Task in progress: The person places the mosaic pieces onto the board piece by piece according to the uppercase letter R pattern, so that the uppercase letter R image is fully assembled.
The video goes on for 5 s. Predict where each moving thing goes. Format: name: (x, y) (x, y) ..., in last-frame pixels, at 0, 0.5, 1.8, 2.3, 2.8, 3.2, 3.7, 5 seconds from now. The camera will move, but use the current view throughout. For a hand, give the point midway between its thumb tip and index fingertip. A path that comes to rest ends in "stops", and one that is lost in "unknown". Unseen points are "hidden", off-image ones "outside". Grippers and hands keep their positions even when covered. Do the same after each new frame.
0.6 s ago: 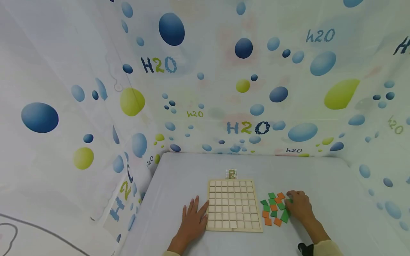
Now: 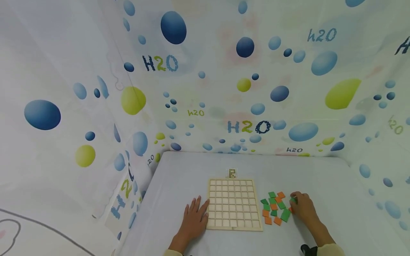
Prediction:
green quarter-circle tile: (264, 201) (264, 201) (265, 194) (263, 192) (263, 188) (261, 187) (250, 186) (244, 187)
right hand: (287, 200) (257, 200) (260, 191) (257, 193) (257, 188) (256, 187) (245, 186) (236, 188)

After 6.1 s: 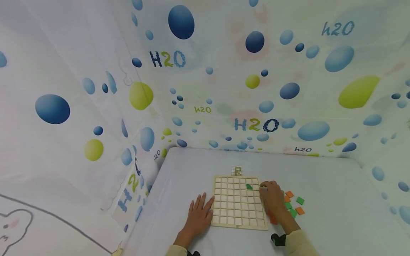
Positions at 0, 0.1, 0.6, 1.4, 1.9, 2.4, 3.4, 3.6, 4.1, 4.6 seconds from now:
orange square tile: (290, 194) (290, 194) (291, 195) (293, 193) (293, 194) (292, 193) (280, 186) (275, 186) (260, 186) (247, 185)
right hand: (255, 187) (263, 187) (288, 195) (290, 193) (288, 194) (287, 192) (275, 186) (270, 185) (255, 184) (240, 184)

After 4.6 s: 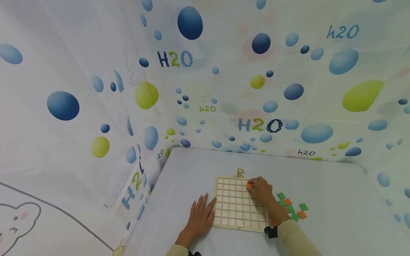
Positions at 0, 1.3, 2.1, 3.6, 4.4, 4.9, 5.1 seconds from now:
green square tile: (281, 196) (281, 196) hidden (280, 195) (276, 192) (268, 190) (267, 189)
right hand: (243, 185) (238, 190) (263, 186) (274, 195) (270, 191) (263, 189) (261, 188)

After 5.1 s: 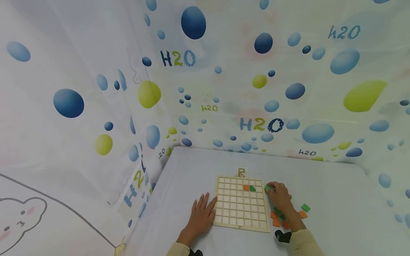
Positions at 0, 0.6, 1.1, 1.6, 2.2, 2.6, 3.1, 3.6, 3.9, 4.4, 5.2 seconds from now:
green square tile: (268, 188) (254, 185) (245, 185) (240, 187) stops
right hand: (262, 187) (248, 184) (239, 184) (235, 187) (234, 188) (233, 188) (236, 189) (259, 191) (277, 194) (285, 200) (284, 199)

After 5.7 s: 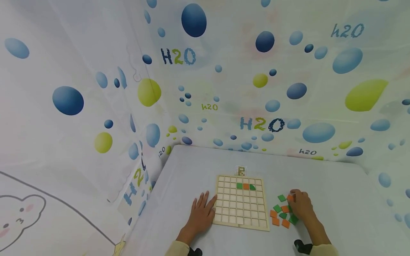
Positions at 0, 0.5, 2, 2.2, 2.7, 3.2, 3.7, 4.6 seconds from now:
orange square tile: (290, 198) (286, 192) (245, 185) (239, 185) (233, 186) stops
right hand: (285, 196) (283, 192) (239, 184) (234, 184) (227, 185) (226, 186) (226, 187) (270, 192)

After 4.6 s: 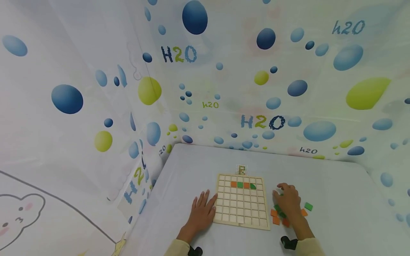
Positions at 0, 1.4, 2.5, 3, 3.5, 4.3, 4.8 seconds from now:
green square tile: hidden (285, 199) (261, 189) (241, 192) (233, 193) stops
right hand: (271, 190) (279, 198) (254, 188) (235, 192) (227, 195) stops

